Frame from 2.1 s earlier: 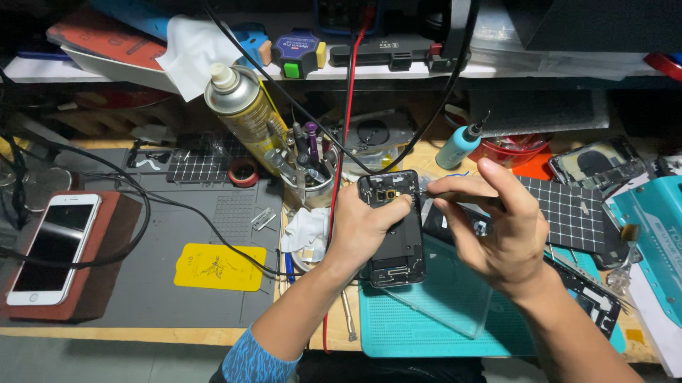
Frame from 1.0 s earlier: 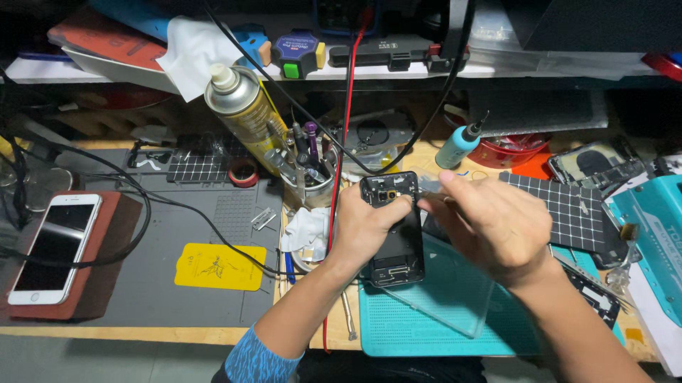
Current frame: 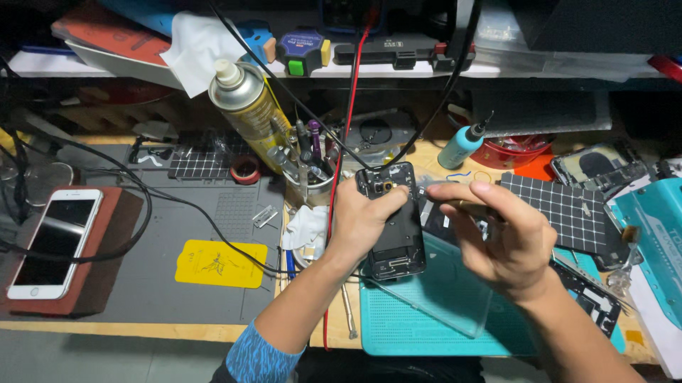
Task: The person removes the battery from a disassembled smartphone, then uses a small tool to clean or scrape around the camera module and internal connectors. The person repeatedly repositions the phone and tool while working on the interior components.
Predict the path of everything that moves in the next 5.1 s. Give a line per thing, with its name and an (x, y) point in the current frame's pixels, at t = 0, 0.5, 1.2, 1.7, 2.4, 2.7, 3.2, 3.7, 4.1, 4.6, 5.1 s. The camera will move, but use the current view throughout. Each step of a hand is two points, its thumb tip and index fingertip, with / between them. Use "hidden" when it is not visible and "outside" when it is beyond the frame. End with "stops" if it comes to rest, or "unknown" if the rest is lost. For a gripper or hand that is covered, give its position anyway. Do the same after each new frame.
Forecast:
black smartphone with back cover removed: (392, 222) (392, 224) (392, 227) (392, 226) (395, 228) (392, 218) (396, 229) (414, 239) (431, 247) (428, 250) (423, 252)
brass precision screwdriver: (465, 205) (464, 216) (427, 212) (459, 225) (441, 210) (484, 220) (479, 238) (537, 213) (514, 201) (509, 204) (504, 205)
left hand: (403, 190)/(401, 187) (403, 192)/(403, 188) (403, 195)/(403, 192) (402, 193)/(403, 187) (406, 194)/(405, 191) (403, 186)/(400, 172) (398, 196)/(411, 197) (427, 222)/(405, 155) (444, 228)/(423, 155) (440, 231)/(421, 156) (433, 232)/(416, 158)
right hand: (445, 207)/(481, 180) (438, 213)/(463, 182) (423, 217)/(434, 194) (437, 220)/(444, 191) (444, 214)/(442, 186) (471, 229)/(492, 184) (466, 252)/(472, 214) (531, 218)/(572, 179) (514, 205)/(551, 162) (507, 210)/(544, 167) (501, 211)/(540, 169)

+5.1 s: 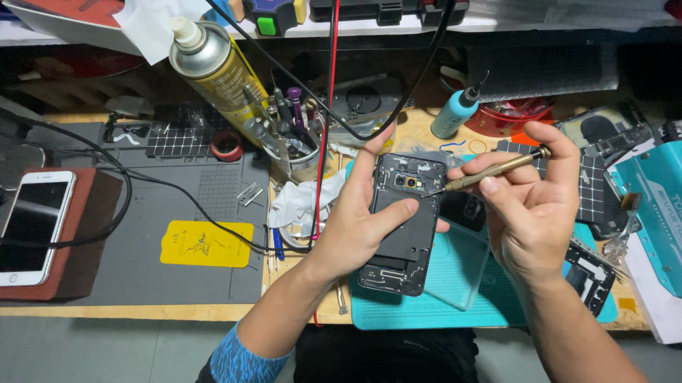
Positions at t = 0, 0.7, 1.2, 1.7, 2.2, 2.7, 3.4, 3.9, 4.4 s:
black smartphone with back cover removed: (402, 226) (395, 225) (390, 219) (383, 210) (383, 208) (374, 207) (347, 250) (262, 295) (64, 303)
brass precision screwdriver: (490, 172) (487, 176) (449, 200) (450, 170) (433, 169) (418, 171) hidden hidden hidden
black charging cable: (209, 218) (209, 218) (209, 218) (209, 218) (209, 218) (209, 218) (209, 218) (209, 218) (291, 231)
left hand: (411, 204)/(394, 124) (406, 202)/(386, 124) (398, 200)/(371, 127) (393, 187)/(364, 122) (390, 182)/(378, 142) (380, 176)/(374, 155) (334, 220)/(347, 193) (245, 291)/(270, 247) (39, 293)/(67, 266)
right hand: (486, 179)/(529, 131) (480, 187)/(526, 142) (424, 201)/(446, 173) (428, 175)/(435, 129) (421, 180)/(425, 139) (415, 184)/(397, 162) (410, 264)/(391, 237) (291, 302)/(293, 278) (199, 273)/(209, 254)

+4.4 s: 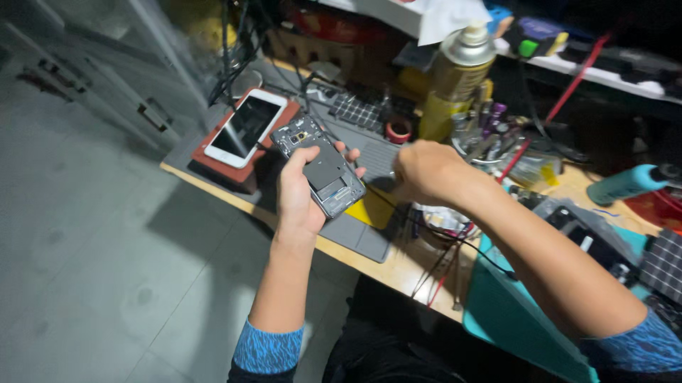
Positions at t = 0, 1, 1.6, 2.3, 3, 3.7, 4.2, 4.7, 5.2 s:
black smartphone with back cover removed: (319, 166) (494, 169) (658, 174) (600, 164) (599, 164) (591, 188) (605, 196) (594, 195) (590, 189)
black charging cable: (410, 216) (525, 192) (616, 240) (408, 210) (395, 200) (366, 195) (360, 197) (354, 201) (350, 203)
left hand: (315, 150)/(332, 142) (513, 159)/(532, 147) (675, 149)/outside (598, 137)/(625, 131) (600, 143)/(626, 133) (599, 167)/(632, 169) (619, 179)/(651, 171) (611, 179)/(638, 174) (616, 182)/(620, 173)
right hand: (402, 195)/(411, 185) (671, 234)/(661, 236) outside (639, 221)/(608, 233) (619, 226)/(593, 243) (629, 219)/(604, 239) (645, 216)/(600, 232) (643, 215)/(609, 199) (588, 236)/(634, 175)

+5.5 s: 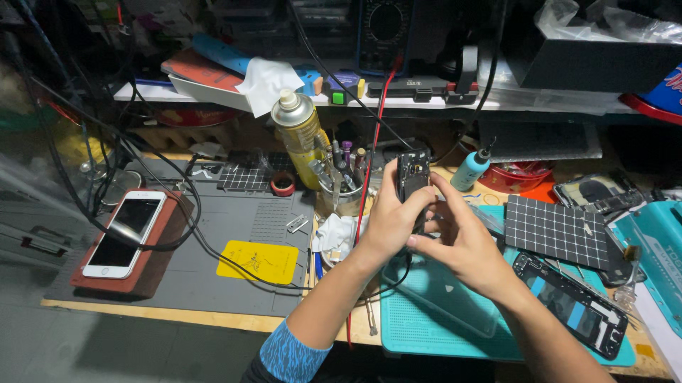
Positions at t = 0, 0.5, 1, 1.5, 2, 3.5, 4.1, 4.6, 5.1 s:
black smartphone with back cover removed: (412, 198) (409, 201) (400, 204) (392, 197) (414, 171) (359, 176) (382, 188) (393, 205) (399, 206)
black charging cable: (256, 278) (251, 280) (249, 280) (251, 267) (255, 259) (251, 263) (243, 265) (235, 279) (238, 280)
left hand: (429, 190)/(417, 165) (423, 193)/(415, 172) (408, 190)/(412, 176) (386, 173)/(412, 170) (390, 222)/(400, 217) (320, 159)/(374, 149) (353, 165)/(395, 160) (405, 193)/(400, 191) (416, 198)/(405, 177)
right hand: (410, 243)/(429, 175) (410, 241)/(425, 176) (411, 247)/(428, 179) (413, 242)/(407, 240) (424, 224)/(419, 217) (390, 238)/(387, 240) (416, 207)/(413, 202) (418, 205)/(408, 194) (426, 211)/(416, 200)

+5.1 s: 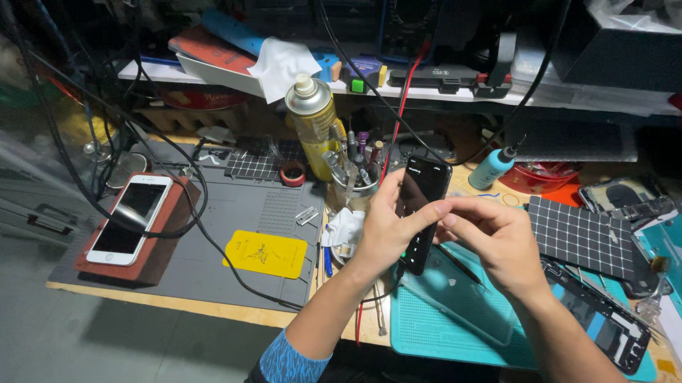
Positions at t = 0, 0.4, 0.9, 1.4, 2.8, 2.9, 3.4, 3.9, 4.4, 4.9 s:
black smartphone with back cover removed: (423, 213) (426, 211) (427, 211) (424, 205) (418, 217) (420, 218) (435, 216) (449, 213) (440, 209) (434, 201)
brass precision screwdriver: (460, 266) (460, 266) (460, 266) (460, 266) (460, 266) (460, 266) (460, 266) (473, 258) (485, 241) (498, 227)
black charging cable: (246, 286) (247, 288) (244, 289) (235, 290) (262, 271) (264, 271) (290, 271) (294, 274) (294, 271) (291, 263)
left hand: (444, 207)/(431, 181) (454, 212)/(427, 173) (456, 214)/(417, 164) (452, 207)/(418, 160) (388, 171)/(456, 184) (390, 177)/(451, 187) (437, 219)/(453, 213) (448, 238)/(453, 204) (434, 231)/(441, 197) (429, 221)/(434, 190)
right hand: (451, 219)/(440, 206) (459, 217)/(447, 208) (459, 219)/(449, 207) (456, 217)/(447, 203) (442, 232)/(440, 235) (445, 233)/(442, 237) (484, 237)/(474, 233) (485, 268)/(488, 257) (486, 257)/(485, 245) (487, 236)/(485, 225)

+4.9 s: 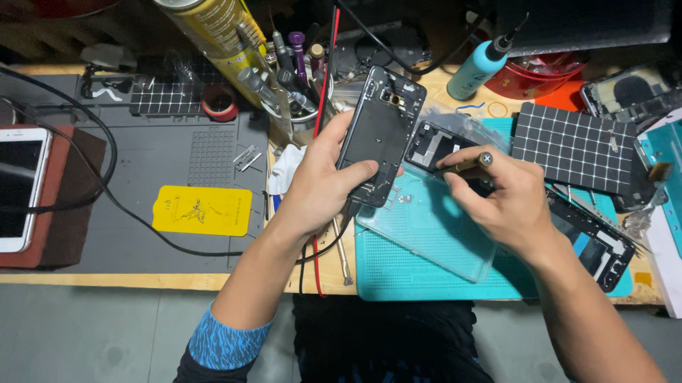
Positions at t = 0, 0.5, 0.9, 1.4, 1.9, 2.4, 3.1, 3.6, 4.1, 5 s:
black smartphone with back cover removed: (380, 136) (389, 136) (409, 136) (409, 136) (410, 137) (410, 138) (408, 135) (409, 132) (408, 131) (399, 127)
brass precision screwdriver: (465, 166) (492, 153) (490, 159) (482, 162) (482, 164) (484, 165) (479, 164) (478, 166) (467, 169) (443, 150)
black charging cable: (184, 250) (187, 240) (190, 227) (190, 229) (191, 228) (189, 228) (188, 231) (187, 232) (184, 233) (182, 235)
left hand: (374, 165)/(381, 120) (379, 161)/(365, 90) (399, 161)/(395, 96) (397, 163)/(394, 97) (398, 162)/(397, 100) (400, 163)/(399, 100) (400, 162)/(393, 95) (401, 164)/(393, 92) (400, 165)/(391, 93) (397, 159)/(381, 89)
right hand: (451, 177)/(449, 162) (477, 160)/(486, 142) (469, 169)/(485, 151) (462, 171)/(475, 154) (461, 172)/(474, 158) (463, 172)/(476, 158) (460, 172)/(471, 156) (455, 173)/(467, 160) (442, 174)/(457, 156) (436, 155)/(440, 108)

